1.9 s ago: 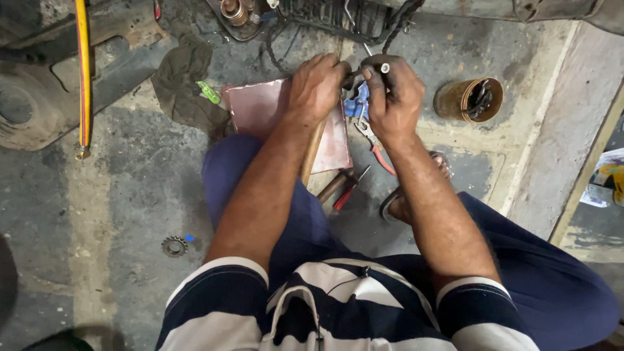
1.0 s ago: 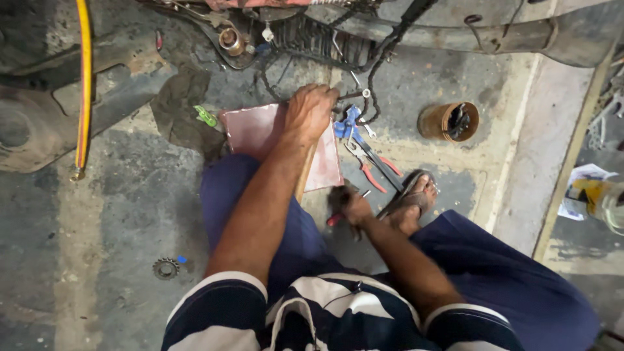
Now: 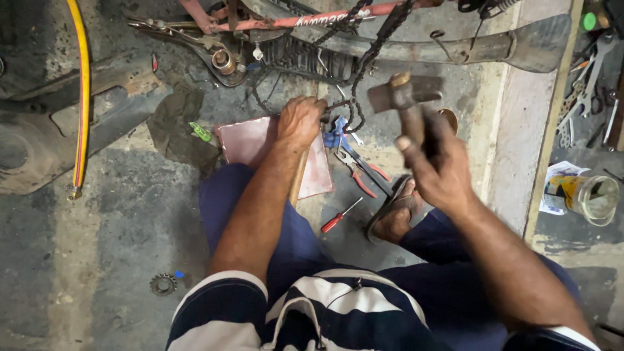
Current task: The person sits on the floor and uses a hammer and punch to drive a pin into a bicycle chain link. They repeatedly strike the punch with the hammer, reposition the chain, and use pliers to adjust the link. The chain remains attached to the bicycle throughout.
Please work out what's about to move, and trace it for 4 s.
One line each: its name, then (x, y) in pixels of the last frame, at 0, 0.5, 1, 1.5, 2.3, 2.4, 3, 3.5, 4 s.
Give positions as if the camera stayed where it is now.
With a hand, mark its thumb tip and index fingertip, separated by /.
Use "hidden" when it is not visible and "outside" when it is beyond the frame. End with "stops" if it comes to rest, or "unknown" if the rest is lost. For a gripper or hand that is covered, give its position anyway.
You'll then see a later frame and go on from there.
small cross-peen hammer: (410, 115) (405, 107) (389, 132) (357, 196) (352, 206) stops
thin metal punch rod: (336, 105) (337, 108) (318, 81) (318, 83) (294, 66) (284, 62) (299, 65) (310, 69) (312, 76)
bicycle chain: (355, 93) (356, 98) (355, 103) (354, 107) (353, 91) (353, 90) (348, 88) stops
left hand: (317, 111)/(322, 106) (320, 112)/(323, 107) (320, 111)/(312, 109) (316, 112)/(309, 109) (311, 89)/(305, 84) (307, 83)/(301, 79) (313, 95)/(310, 90) (316, 102)/(305, 101) (315, 104)/(311, 99)
right hand: (405, 142)/(415, 117) (397, 132)/(409, 109) (385, 153)/(397, 128) (346, 182)/(347, 185) (317, 120)/(317, 108) (314, 120)/(316, 107) (318, 116)/(317, 104) (320, 112)/(319, 105) (318, 110)/(321, 108)

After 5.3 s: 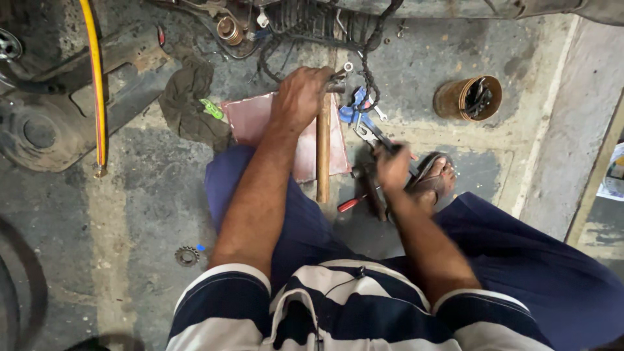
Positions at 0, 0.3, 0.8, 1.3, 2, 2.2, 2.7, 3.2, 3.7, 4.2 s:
small cross-peen hammer: (371, 190) (363, 189) (423, 114) (481, 96) (452, 101) (398, 108) (377, 178) (369, 146) (348, 133) (348, 133)
thin metal punch rod: (335, 75) (339, 77) (347, 77) (348, 74) (341, 71) (331, 75) (309, 28) (317, 26) (339, 68) hidden
bicycle chain: (367, 70) (367, 72) (368, 62) (368, 56) (367, 66) (364, 62) (350, 77) (343, 78) (378, 92) (387, 95)
left hand: (322, 81)/(330, 72) (323, 85)/(327, 80) (324, 84)/(330, 79) (328, 80)/(332, 79) (323, 76)/(327, 73) (314, 78)/(318, 78) (319, 62)/(313, 54) (333, 73)/(328, 61) (351, 87)/(350, 81) (346, 90)/(345, 81)
right hand: (380, 143)/(391, 137) (352, 178)/(363, 172) (427, 135)/(444, 95) (464, 139)/(458, 126) (416, 116)/(434, 94) (398, 135)/(408, 95) (366, 172)/(374, 158) (376, 120)/(380, 111) (385, 112)/(386, 112) (417, 110)/(419, 118)

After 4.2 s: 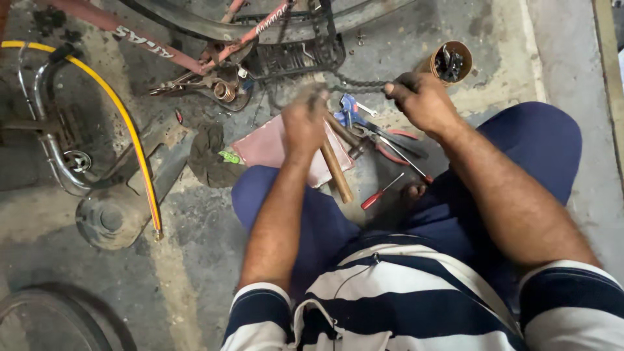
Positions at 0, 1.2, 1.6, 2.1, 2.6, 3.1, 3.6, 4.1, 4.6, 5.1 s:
bicycle chain: (356, 88) (366, 80) (333, 117) (332, 121) (328, 109) (323, 103) (321, 99) (327, 97) (327, 96) (334, 94)
left hand: (321, 98)/(320, 91) (350, 111)/(342, 103) (326, 133)/(326, 119) (330, 137)/(326, 124) (329, 120)/(321, 110) (327, 114)/(322, 106) (325, 109)/(321, 102) (323, 108)/(319, 101) (321, 105)/(316, 97) (328, 106)/(324, 97)
right hand: (384, 89)/(392, 96) (388, 57)/(390, 40) (350, 119)/(338, 106) (343, 125)/(339, 114) (338, 111)/(335, 105) (333, 107)/(331, 103) (330, 99)/(329, 98) (336, 98)/(337, 93) (339, 97)/(338, 92) (344, 90)/(339, 85)

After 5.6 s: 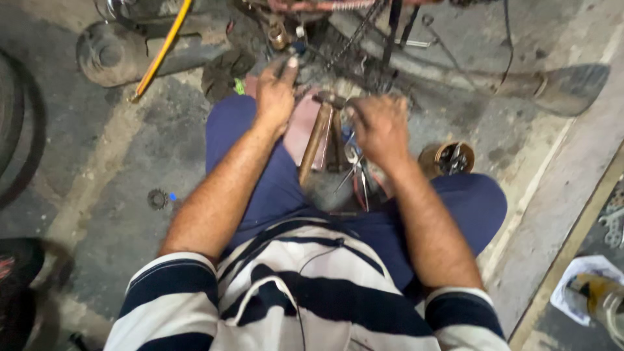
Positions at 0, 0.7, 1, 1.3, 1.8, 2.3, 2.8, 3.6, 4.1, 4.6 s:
bicycle chain: (327, 68) (349, 120) (343, 123) (323, 110) (331, 94) (340, 96) (343, 102) (347, 112) (351, 121) (339, 110)
red-handled pliers: (362, 175) (362, 175) (362, 175) (362, 175) (374, 171) (409, 128) (385, 155) (366, 159) (357, 156) (362, 152)
left hand: (295, 62)/(296, 58) (341, 135)/(351, 124) (346, 146)/(355, 121) (351, 153)/(360, 128) (341, 127)/(344, 103) (351, 115)/(357, 104) (351, 124)/(353, 98) (358, 131)/(360, 115) (350, 132)/(352, 125) (341, 124)/(342, 115)
right hand: (350, 114)/(353, 109) (372, 133)/(378, 125) (377, 178)/(383, 176) (374, 181)/(381, 177) (374, 181)/(384, 189) (417, 163)/(418, 150) (368, 177)/(374, 167) (353, 185)/(361, 170) (349, 193)/(348, 181) (352, 183)/(352, 169)

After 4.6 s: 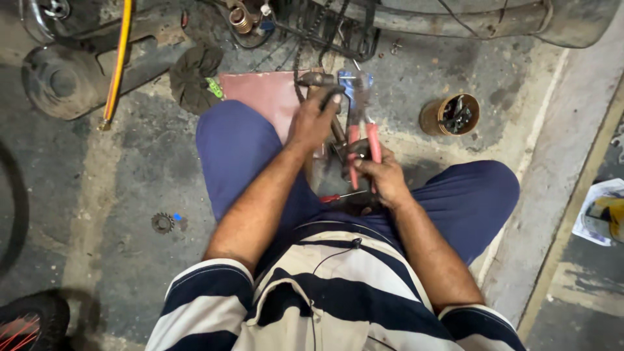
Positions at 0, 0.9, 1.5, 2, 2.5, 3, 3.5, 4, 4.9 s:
bicycle chain: (327, 90) (314, 62) (362, 63) (372, 92) (355, 117) (351, 118) (340, 107) (334, 99) (328, 103)
red-handled pliers: (362, 132) (362, 159) stops
left hand: (332, 104)/(331, 94) (287, 83)/(293, 73) (285, 78)/(296, 68) (305, 91)/(316, 79) (335, 134)/(336, 102) (329, 120)/(333, 111) (336, 128)/(331, 90) (312, 105)/(319, 88) (317, 108)/(322, 94)
right hand: (358, 164)/(354, 150) (344, 105)/(360, 97) (356, 76)/(365, 73) (374, 138)/(383, 132) (392, 101)/(395, 94) (371, 126)/(377, 91) (349, 122)/(351, 95) (356, 122)/(357, 113) (338, 112)/(337, 101)

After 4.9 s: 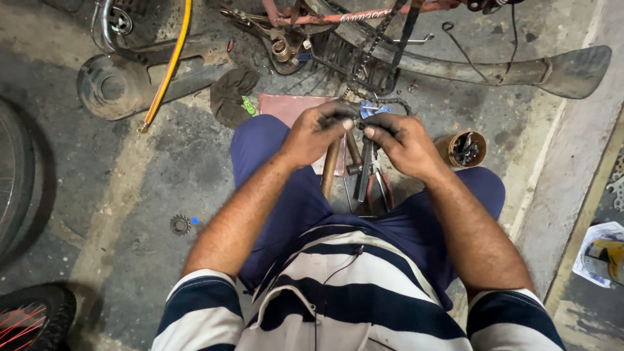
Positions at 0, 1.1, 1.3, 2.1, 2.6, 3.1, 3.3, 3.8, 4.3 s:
bicycle chain: (360, 124) (365, 127) (364, 129) (373, 124) (363, 124) (356, 137) stops
left hand: (350, 127)/(355, 116) (353, 138)/(357, 123) (349, 145)/(357, 124) (348, 119)/(360, 97) (354, 133)/(357, 122) (352, 140)/(352, 117) (348, 141)/(349, 119) (350, 140)/(351, 129) (349, 139)/(349, 128)
right hand: (368, 132)/(367, 123) (372, 134)/(370, 127) (371, 135)/(368, 133) (379, 132)/(378, 125) (371, 128)/(370, 118) (362, 145)/(365, 134) (360, 143)/(359, 136) (364, 138)/(364, 129) (364, 140)/(364, 130)

